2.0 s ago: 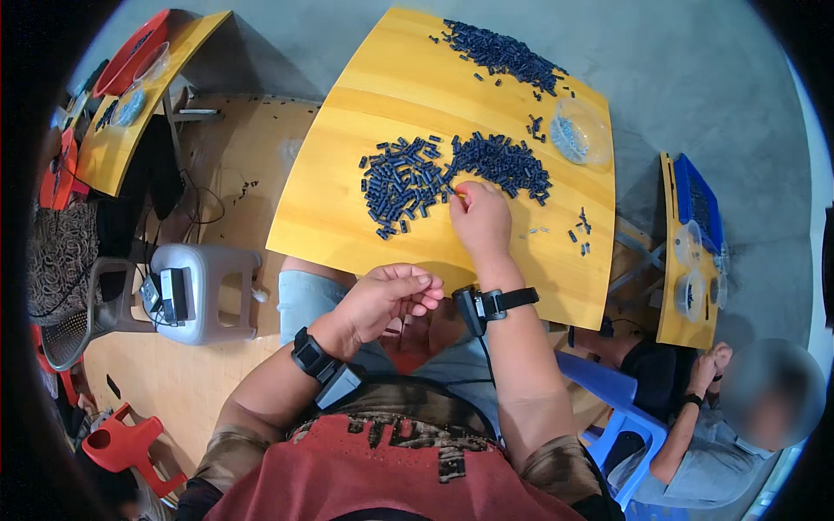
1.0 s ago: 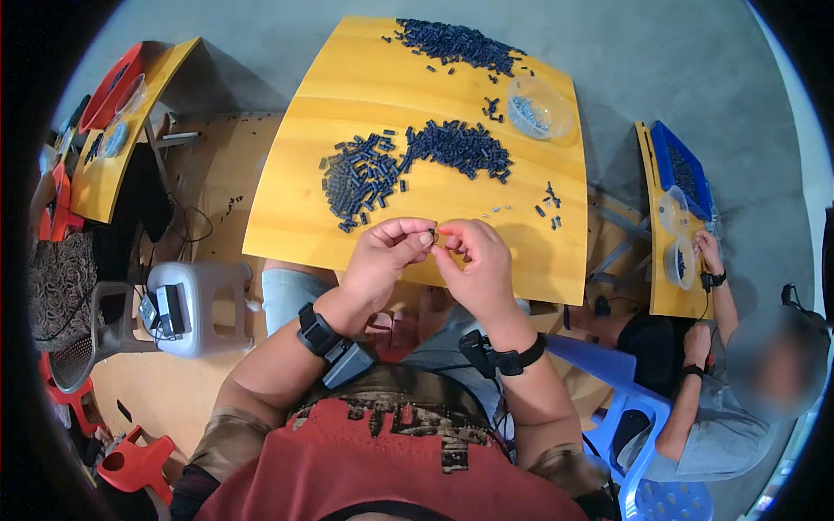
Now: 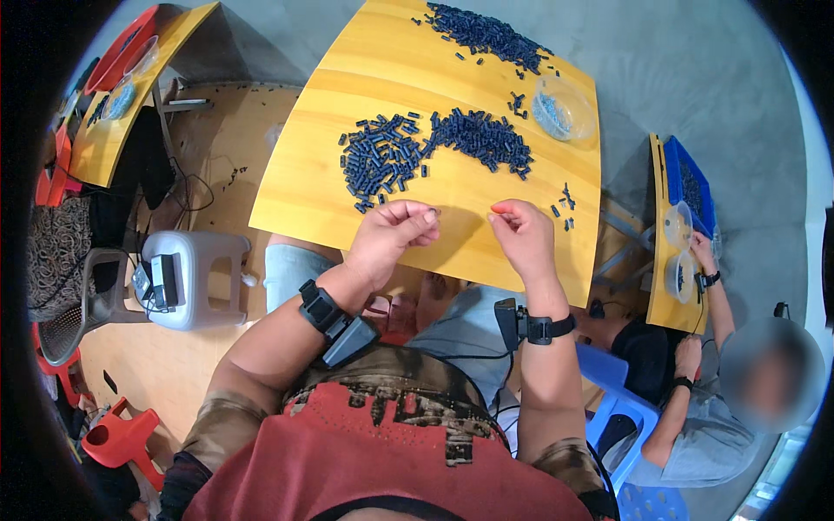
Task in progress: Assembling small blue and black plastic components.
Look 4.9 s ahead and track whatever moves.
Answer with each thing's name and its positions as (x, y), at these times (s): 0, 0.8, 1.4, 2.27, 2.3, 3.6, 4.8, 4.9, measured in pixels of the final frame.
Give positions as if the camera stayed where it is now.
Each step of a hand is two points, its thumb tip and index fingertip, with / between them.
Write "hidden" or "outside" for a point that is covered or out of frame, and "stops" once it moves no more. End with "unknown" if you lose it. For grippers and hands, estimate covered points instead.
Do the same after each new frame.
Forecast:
small black plastic sleeve: (434, 212) (429, 203) (432, 203) (422, 198) (422, 198) (443, 258) (440, 266) (439, 266)
left hand: (428, 219)/(432, 219) (424, 211)/(428, 209) (426, 213)/(430, 209) (415, 207)/(419, 203) (415, 207)/(419, 203) (437, 269)/(438, 262) (435, 276)/(435, 272) (434, 277)/(434, 272)
right hand: (490, 221)/(493, 212) (473, 169)/(473, 151) (473, 164)/(472, 158) (515, 220)/(518, 216) (514, 219)/(517, 216) (454, 261)/(456, 256) (451, 274)/(450, 271) (451, 274)/(448, 270)

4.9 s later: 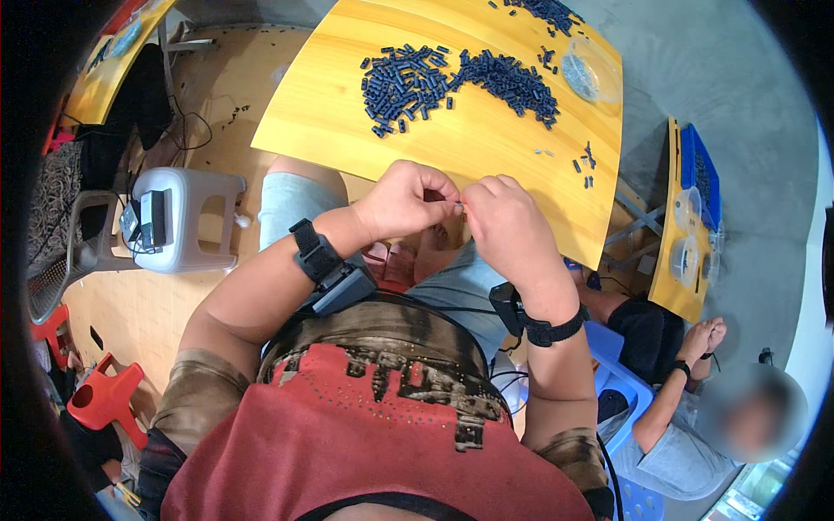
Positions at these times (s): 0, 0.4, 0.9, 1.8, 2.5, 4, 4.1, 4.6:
small black plastic sleeve: (460, 203) (462, 199) (466, 192) (467, 202) (467, 202) (474, 185) (471, 187) (467, 192)
left hand: (454, 214)/(454, 209) (459, 210)/(458, 209) (459, 200)/(459, 201) (463, 212)/(462, 209) (461, 211)/(464, 208) (465, 182)/(471, 190) (463, 185)/(468, 194) (460, 194)/(463, 200)
right hand: (475, 210)/(472, 206) (476, 212)/(466, 198) (477, 203)/(474, 188) (470, 202)/(472, 192) (476, 204)/(476, 195) (466, 201)/(477, 180) (466, 203)/(476, 181) (467, 205)/(473, 188)

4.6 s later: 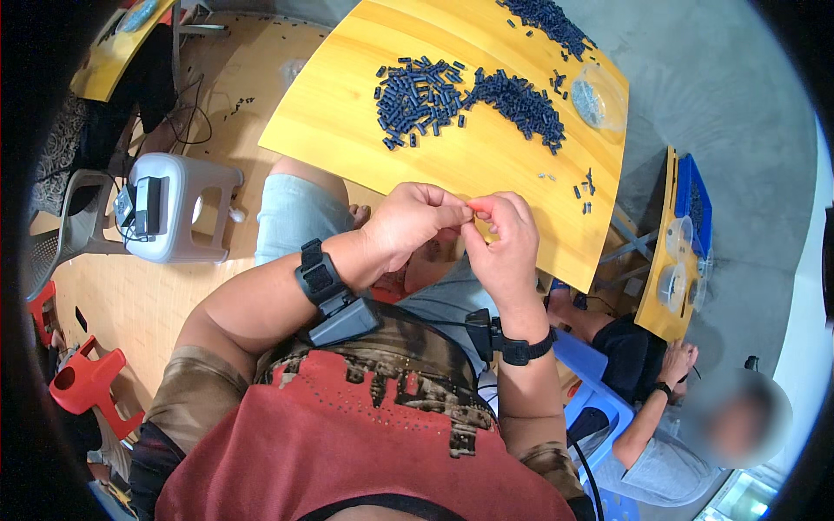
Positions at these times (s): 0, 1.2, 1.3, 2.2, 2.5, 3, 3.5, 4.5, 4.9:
small black plastic sleeve: (472, 212) (437, 159) (439, 164) stops
small black plastic cap: hidden hidden hidden (489, 135) (477, 135) (470, 126) (482, 159) hidden hidden
left hand: (465, 213)/(467, 219) (428, 164)/(433, 165) (429, 168)/(434, 168) unknown
right hand: (470, 224)/(479, 209) (482, 129)/(483, 126) (492, 122)/(492, 120) (503, 143)/(506, 138) (484, 143)/(488, 136) (480, 134)/(479, 126) (485, 168)/(489, 164) (511, 172)/(512, 170) (511, 134)/(514, 136)

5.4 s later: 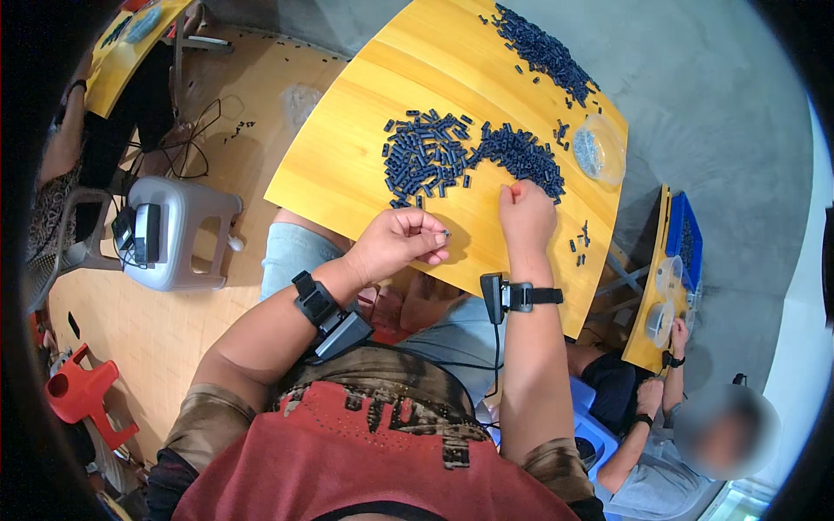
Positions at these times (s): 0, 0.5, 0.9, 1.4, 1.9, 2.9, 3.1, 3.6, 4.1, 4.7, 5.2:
small black plastic sleeve: (446, 233) (442, 231) (443, 233) (441, 231) (435, 232) (441, 233) (438, 230) (464, 294) (466, 332) (455, 356) (452, 359)
tiny light blue pin: (448, 233) (446, 231) (445, 233) (444, 231) (438, 233) (444, 233) (441, 231) (467, 294) (468, 332) (458, 355) (454, 358)
small black plastic cap: hidden (484, 204) (485, 220) (485, 218) (485, 222) (496, 223) (492, 237) (482, 284) (473, 327) (462, 350) (458, 352)
left hand: (439, 237)/(443, 240) (438, 237)/(441, 237) (437, 240)/(439, 239) (435, 234)/(439, 235) (428, 236)/(432, 234) (435, 239)/(439, 237) (433, 236)/(437, 234) (456, 298)/(458, 293) (457, 340)/(458, 333) (447, 364)/(449, 356) (442, 363)/(444, 361)
right hand: (503, 193)/(512, 198) (489, 214)/(497, 208) (489, 231)/(493, 224) (486, 227)/(488, 222) (486, 229)/(488, 226) (493, 230)/(500, 227) (490, 236)/(498, 229) (487, 288)/(489, 277) (476, 336)/(480, 326) (465, 359)/(469, 349) (460, 359)/(462, 354)

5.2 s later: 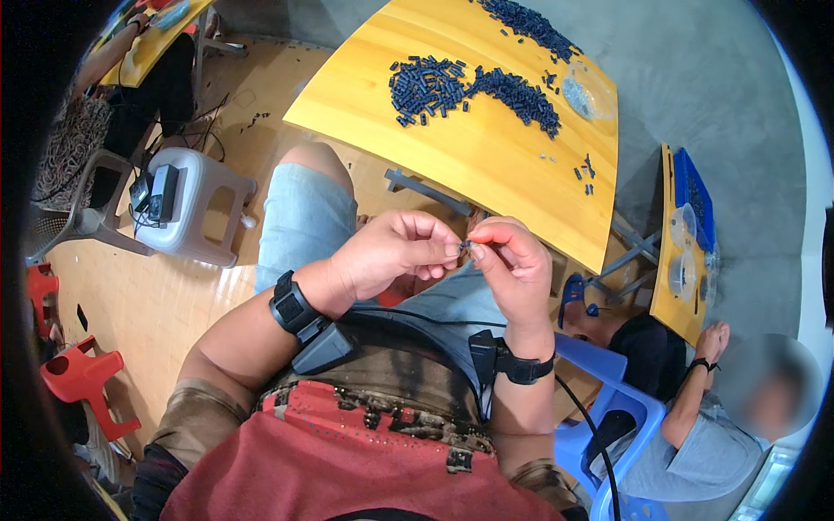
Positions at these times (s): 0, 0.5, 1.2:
small black plastic cap: (469, 242) (464, 256) (452, 246)

